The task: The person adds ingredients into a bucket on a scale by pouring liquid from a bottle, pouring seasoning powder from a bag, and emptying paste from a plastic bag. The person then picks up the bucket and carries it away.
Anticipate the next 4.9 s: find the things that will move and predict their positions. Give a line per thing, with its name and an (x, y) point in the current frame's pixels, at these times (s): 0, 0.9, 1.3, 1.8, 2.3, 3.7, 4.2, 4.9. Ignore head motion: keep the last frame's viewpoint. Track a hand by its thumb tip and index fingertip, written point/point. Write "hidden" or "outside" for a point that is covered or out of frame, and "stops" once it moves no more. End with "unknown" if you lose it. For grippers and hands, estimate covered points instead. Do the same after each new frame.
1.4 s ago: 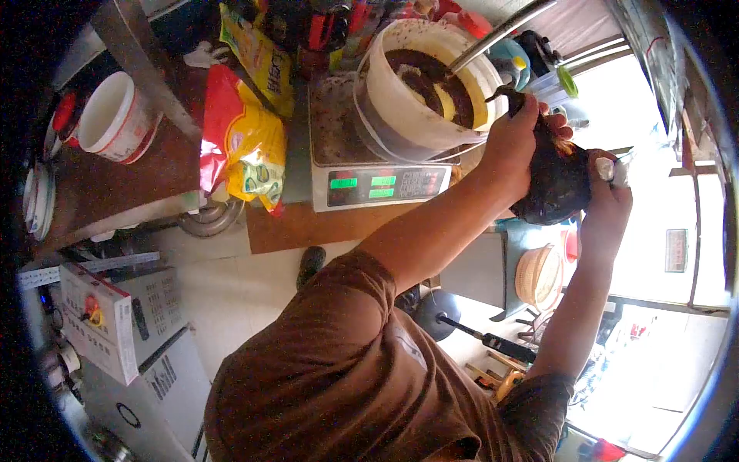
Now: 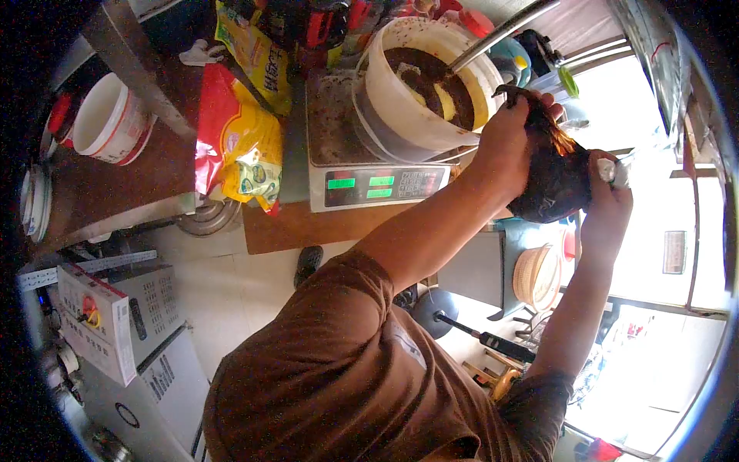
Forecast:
clear plastic bag of dark paste: (554, 171) (547, 166) (551, 152) (554, 138) (556, 118) (522, 92) (470, 160) (119, 85)
left hand: (522, 95)/(537, 101) (510, 88)/(519, 103) (513, 88)/(526, 94) (518, 88)/(539, 102) (510, 73)/(536, 79) (496, 41)/(514, 42) (442, 99)/(477, 110) unknown
right hand: (594, 159)/(587, 156) (580, 149)/(574, 147) (594, 130)/(587, 127) (598, 108)/(592, 108) (587, 84)/(582, 82) (503, 36)/(509, 27) (598, 228)/(593, 192) (87, 97)/(91, 83)

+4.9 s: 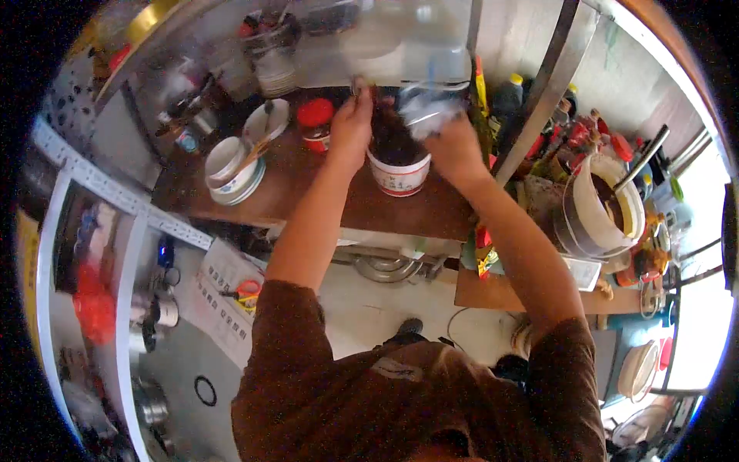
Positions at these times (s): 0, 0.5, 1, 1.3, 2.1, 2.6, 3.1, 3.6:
clear plastic bag of dark paste: (398, 129) (389, 124) (352, 120) (352, 120) hidden hidden hidden hidden
white plastic bucket with metal ladle: (599, 208) (599, 208) (599, 208) (599, 208) (606, 210) (634, 314) outside hidden
left hand: (362, 85)/(378, 87) (383, 103)/(384, 99) (428, 209)/(421, 192) (563, 247)/(567, 241) (593, 174)/(586, 177) (646, 249)/(637, 252) outside unknown
right hand: (423, 130)/(427, 121) (469, 268)/(466, 255) (609, 268)/(602, 271) (604, 240)/(594, 245) (637, 195)/(629, 196) (661, 335)/(645, 329) unknown

